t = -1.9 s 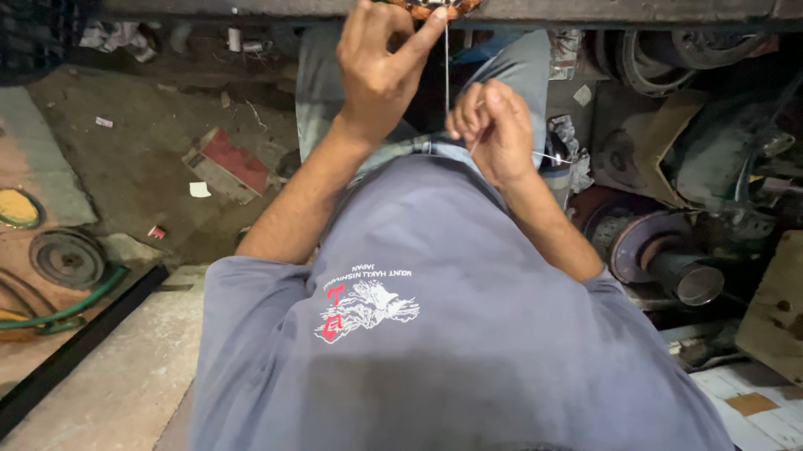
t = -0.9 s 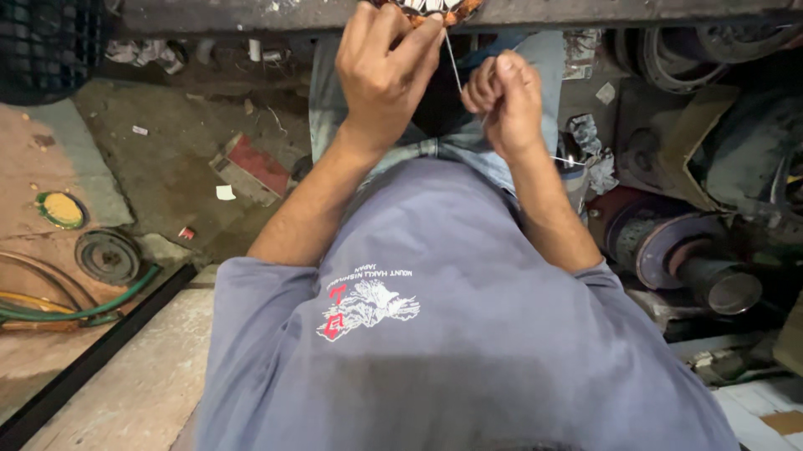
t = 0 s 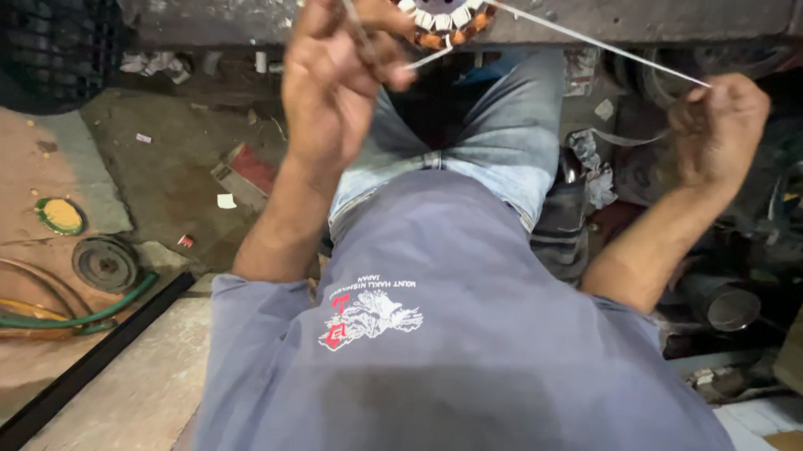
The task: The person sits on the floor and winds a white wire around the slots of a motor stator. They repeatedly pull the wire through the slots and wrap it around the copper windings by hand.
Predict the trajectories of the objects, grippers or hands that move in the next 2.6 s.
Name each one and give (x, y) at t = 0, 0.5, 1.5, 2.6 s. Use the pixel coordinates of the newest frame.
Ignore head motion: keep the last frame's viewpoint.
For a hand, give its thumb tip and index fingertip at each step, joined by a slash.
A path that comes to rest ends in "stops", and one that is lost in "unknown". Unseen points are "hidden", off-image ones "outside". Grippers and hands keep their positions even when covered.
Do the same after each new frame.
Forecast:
white binding string: (590, 41) (463, 76) (433, 57) (432, 60)
thin wire lacing needle: (518, 132) (535, 129) (509, 100) (464, 83)
left hand: (332, 52)/outside (503, 133)/(514, 100) (428, 73)/(400, 97) (447, 98)/(426, 99)
right hand: (722, 92)/(700, 105) (559, 134)/(559, 129) (536, 108)/(533, 108) (486, 89)/(488, 78)

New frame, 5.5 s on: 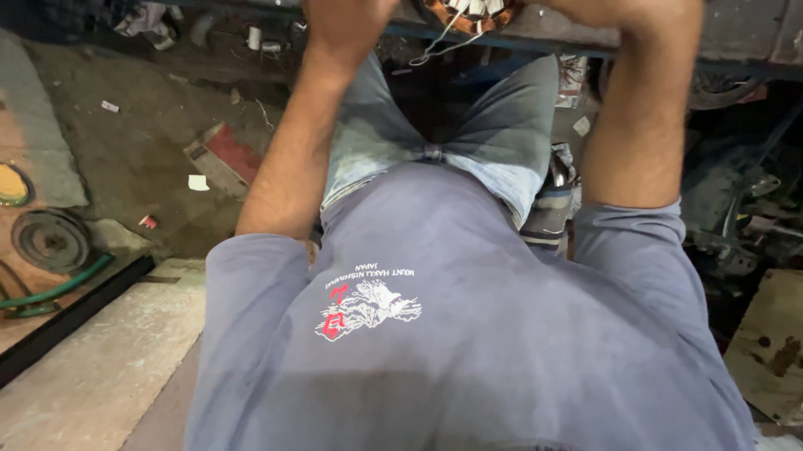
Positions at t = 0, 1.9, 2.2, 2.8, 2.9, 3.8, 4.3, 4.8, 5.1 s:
white binding string: hidden hidden hidden hidden (484, 25) (497, 90) (510, 73) (555, 88) (556, 91)
thin wire lacing needle: hidden hidden hidden (477, 35) (476, 39) hidden hidden (544, 123) (542, 126)
round motor stator with copper windings: (470, 11) hidden hidden hidden (499, 14) hidden hidden (484, 13) (498, 14)

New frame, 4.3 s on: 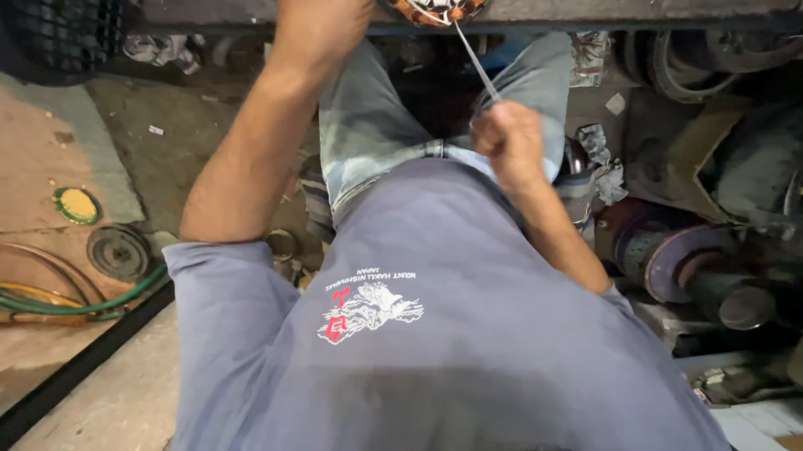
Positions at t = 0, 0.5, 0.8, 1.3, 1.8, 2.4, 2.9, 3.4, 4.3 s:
white binding string: (477, 65) (541, 68) (547, 70) (555, 85) (501, 118) (470, 119) (481, 134) (403, 161) (441, 90)
thin wire lacing needle: hidden (537, 106) (539, 108) (564, 112) hidden hidden hidden hidden hidden
round motor stator with copper windings: hidden (427, 12) (437, 12) (423, 12) (428, 4) outside (416, 7) (395, 14) (350, 19)
right hand: (500, 107)/(499, 136) (655, 104)/(635, 129) (657, 106)/(638, 130) (685, 118)/(662, 129) (599, 181)/(602, 208) (524, 146)/(535, 166) (511, 138)/(518, 158) (430, 165)/(436, 172) unknown

